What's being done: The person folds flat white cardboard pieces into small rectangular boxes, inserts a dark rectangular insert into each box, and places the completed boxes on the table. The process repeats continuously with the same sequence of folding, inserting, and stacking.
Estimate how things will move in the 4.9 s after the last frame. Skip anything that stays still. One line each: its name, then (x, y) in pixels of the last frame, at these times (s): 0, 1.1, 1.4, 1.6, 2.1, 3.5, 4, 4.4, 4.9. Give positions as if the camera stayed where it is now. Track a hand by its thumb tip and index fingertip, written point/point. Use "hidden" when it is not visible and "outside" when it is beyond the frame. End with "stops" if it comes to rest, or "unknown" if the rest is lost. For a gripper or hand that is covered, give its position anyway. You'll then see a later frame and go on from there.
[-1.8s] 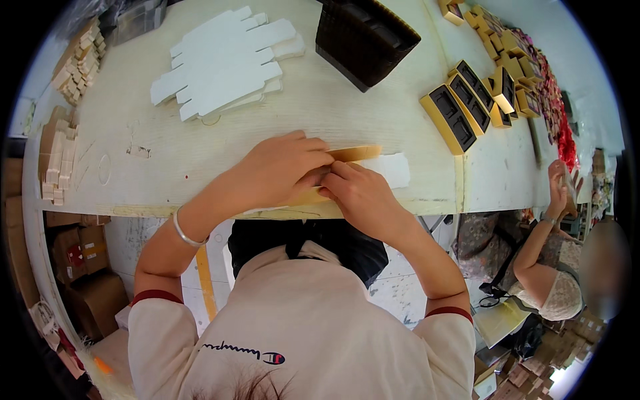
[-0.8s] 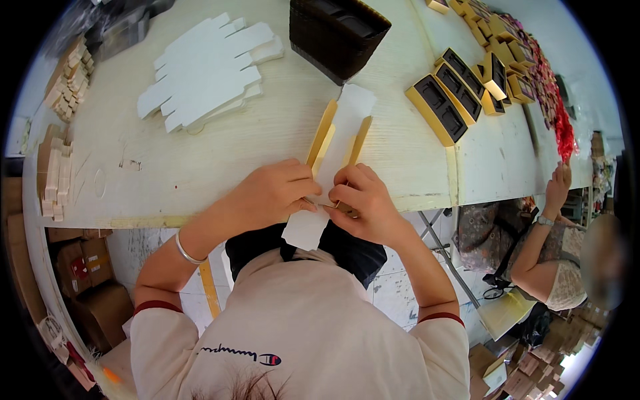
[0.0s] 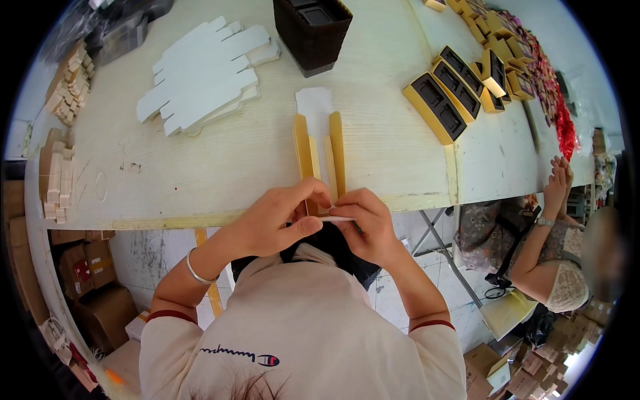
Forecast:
gold and white cardboard box: (320, 165) (327, 178) (306, 152) (316, 162) (316, 154) (313, 153) (324, 170) (341, 175) (327, 163)
left hand: (318, 222)/(324, 204) (286, 217)/(296, 204) (304, 211)/(317, 181) (301, 219)/(303, 194) (326, 200)/(316, 196) (303, 209)/(306, 196) (294, 180)/(303, 158) (305, 184)/(302, 178) (298, 192)/(292, 179)
right hand: (337, 219)/(332, 211) (365, 192)/(363, 183) (330, 210)/(332, 204) (362, 200)/(342, 181) (330, 196)/(333, 188) (332, 204)/(324, 197) (349, 170)/(328, 148) (319, 144)/(318, 141) (317, 41)/(325, 30)

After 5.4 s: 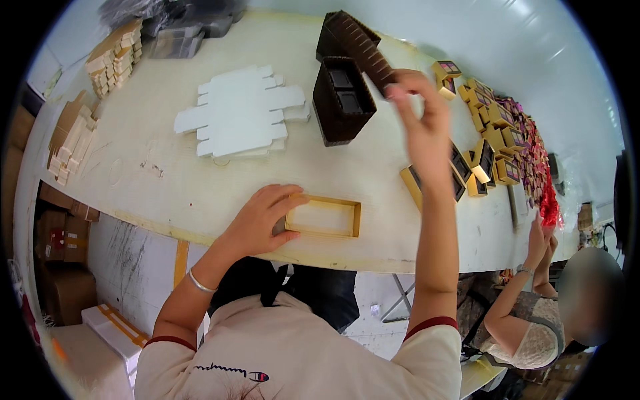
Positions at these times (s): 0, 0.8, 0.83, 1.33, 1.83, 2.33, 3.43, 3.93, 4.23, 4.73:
gold and white cardboard box: (323, 216) (333, 237) (333, 237) (310, 232) (304, 217) (308, 224) (422, 199) stops
dark plastic insert tray: (366, 55) (339, 221) (338, 221) (316, 219) (306, 214) (313, 217) (427, 194) stops
gold and white cardboard box: (238, 111) (238, 111) (238, 111) (238, 111) (238, 111) (238, 111) (248, 96) (315, 211) (312, 218) (314, 221)
left hand: (296, 237)/(303, 203) (310, 240)/(322, 197) (311, 241)/(322, 199) (291, 233)/(318, 197) (295, 237)/(321, 187) (293, 238)/(314, 191) (201, 122)/(207, 111) (296, 241)/(301, 233) (293, 265)/(298, 252) (296, 250)/(296, 227)
right hand: (392, 95)/(395, 94) (355, 245)/(363, 207) (355, 246)/(363, 209) (338, 252)/(331, 225) (314, 259)/(310, 224) (297, 258)/(328, 216) (366, 239)/(377, 222) (331, 256)/(337, 235) (323, 271)/(321, 254) (318, 252)/(315, 233)

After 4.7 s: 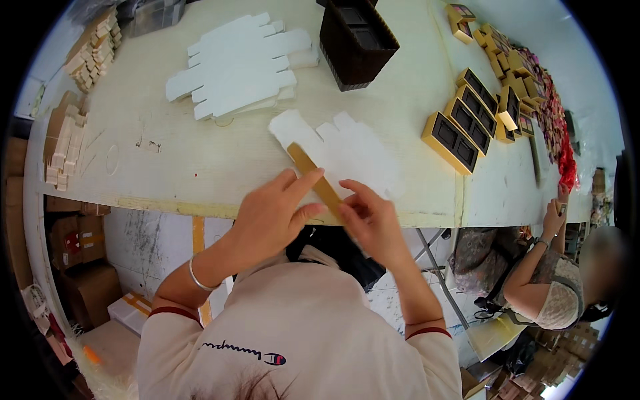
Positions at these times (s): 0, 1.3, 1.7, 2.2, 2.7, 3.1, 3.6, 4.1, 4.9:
gold and white cardboard box: (335, 175) (326, 189) (337, 177) (341, 181) (338, 169) (338, 168) (339, 162) (341, 177) (327, 176)
left hand: (319, 210)/(316, 184) (319, 175)/(343, 163) (320, 201)/(338, 167) (302, 230)/(313, 206) (328, 215)/(323, 209) (331, 217)/(331, 202) (324, 210)/(325, 199) (300, 214)/(296, 212) (304, 218)/(309, 200)
right hand: (343, 209)/(337, 188) (331, 206)/(331, 201) (351, 198)/(343, 175) (337, 227)/(348, 216) (340, 224)/(337, 199) (344, 226)/(338, 207) (338, 217)/(337, 200) (359, 206)/(356, 194) (348, 220)/(345, 211)

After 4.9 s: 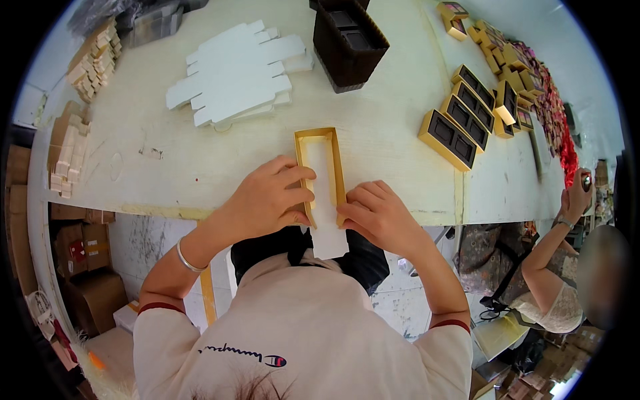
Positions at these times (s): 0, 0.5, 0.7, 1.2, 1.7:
gold and white cardboard box: (322, 177) (319, 164) stops
left hand: (303, 220)/(307, 202) (317, 210)/(314, 204) (315, 212)/(310, 209) (313, 195)/(321, 173) (314, 216)/(314, 201)
right hand: (347, 221)/(342, 212) (329, 211)/(326, 200) (345, 230)/(335, 211) (330, 200)/(336, 185) (329, 215)/(325, 197)

